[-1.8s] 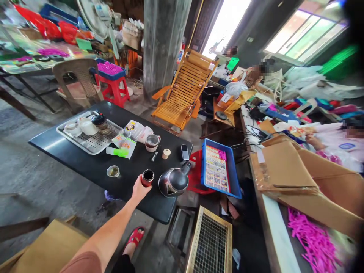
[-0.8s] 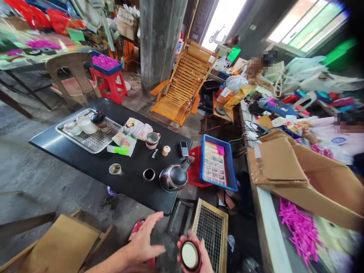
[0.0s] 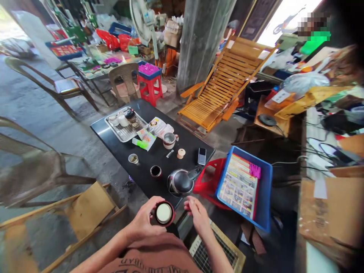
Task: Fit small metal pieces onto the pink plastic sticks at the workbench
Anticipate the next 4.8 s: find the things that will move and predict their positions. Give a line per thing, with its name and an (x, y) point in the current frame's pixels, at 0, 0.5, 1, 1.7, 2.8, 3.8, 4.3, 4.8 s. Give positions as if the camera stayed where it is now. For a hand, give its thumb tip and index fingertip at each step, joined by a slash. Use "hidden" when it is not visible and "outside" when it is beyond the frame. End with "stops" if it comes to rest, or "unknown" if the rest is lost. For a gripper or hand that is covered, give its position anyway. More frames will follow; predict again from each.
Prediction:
dark red thermos lid with white inside: (164, 213) (135, 225) (135, 229) (131, 230) (117, 220) (105, 220) (105, 218) (106, 216)
steel electric kettle with black handle: (181, 183) (181, 183) (183, 193) (182, 194) (179, 192) (173, 189) stops
left hand: (164, 226)/(167, 205) (141, 234)/(132, 216) (143, 236)/(133, 220) (140, 239)/(130, 220) (120, 229)/(116, 212) (110, 226)/(107, 212) (109, 224)/(105, 210) (109, 223)/(106, 208)
right hand: (191, 198)/(186, 197) (200, 176)/(194, 168) (203, 198)/(201, 197) (192, 206)/(194, 204) (188, 202)/(193, 199) (180, 193)/(184, 191) (178, 190)/(182, 189) (177, 188)/(181, 187)

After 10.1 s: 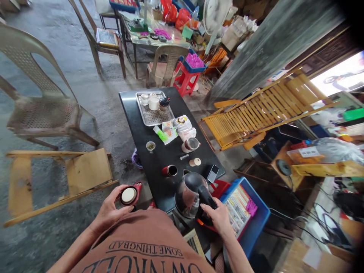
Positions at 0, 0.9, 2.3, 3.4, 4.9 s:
red thermos bottle: (169, 171) (169, 171) (169, 171) (169, 171) (200, 232)
dark red thermos lid with white inside: (129, 196) (140, 206) (192, 217) (206, 221) (229, 268)
steel electric kettle with black handle: (191, 194) (191, 183) (193, 179) stops
left hand: (131, 205)/(130, 189) (142, 216)/(141, 198) (193, 237)/(192, 205) (166, 178)/(167, 165) (199, 241)/(211, 235)
right hand: (202, 203)/(205, 204) (198, 194)/(200, 196) (211, 213)/(205, 207) (219, 227)/(209, 214) outside/(235, 252)

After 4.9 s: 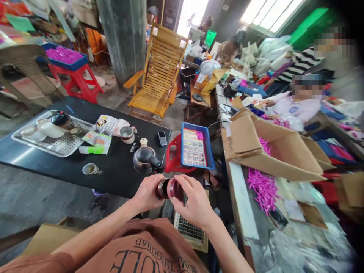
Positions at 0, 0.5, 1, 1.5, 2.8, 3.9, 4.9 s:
red thermos bottle: (162, 189) (202, 228) outside outside outside outside outside
dark red thermos lid with white inside: (175, 190) (209, 230) outside outside outside outside outside
left hand: (163, 195)/(167, 183) (194, 228)/(202, 215) outside/(233, 266) outside outside (231, 270)/outside outside
right hand: (176, 196)/(173, 178) (209, 237)/(207, 217) outside/(247, 270) outside outside outside outside/(263, 271)

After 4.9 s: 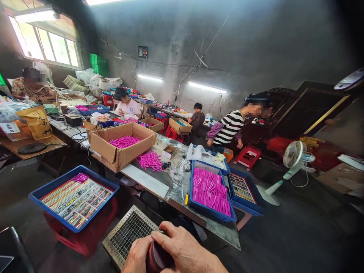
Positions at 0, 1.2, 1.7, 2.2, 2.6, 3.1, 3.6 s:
red thermos bottle: (151, 258) (152, 252) (153, 250) (154, 249) (156, 252) (157, 250) (162, 240)
dark red thermos lid with white inside: (160, 257) (160, 251) (161, 250) (162, 247) (164, 252) (166, 250) (170, 239)
left hand: outside/(159, 240) (160, 267)/(160, 238) (156, 268)/(160, 237) (160, 250)/(162, 236) (163, 269)/(166, 239) (169, 262)/(174, 237) (167, 253)/(165, 229)
right hand: outside/(150, 238) (149, 269)/(156, 231) (148, 269)/(156, 232) (150, 260)/(159, 227) outside/(160, 236) (153, 263)/(163, 232) (157, 248)/(167, 221)

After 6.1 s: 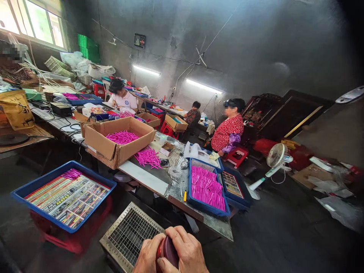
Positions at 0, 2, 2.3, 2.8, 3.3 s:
red thermos bottle: (161, 253) (222, 196) (226, 191) (207, 183) (191, 166)
dark red thermos lid with white inside: (169, 252) (234, 196) (237, 191) (219, 179) (198, 162)
left hand: (164, 261)/(170, 241) (208, 212)/(203, 200) (211, 210)/(207, 204) (202, 193)/(199, 182) (189, 177)/(190, 167)
right hand: (163, 262)/(165, 236) (230, 198)/(229, 188) (233, 192)/(233, 183) (215, 180)/(216, 172) (195, 163)/(197, 157)

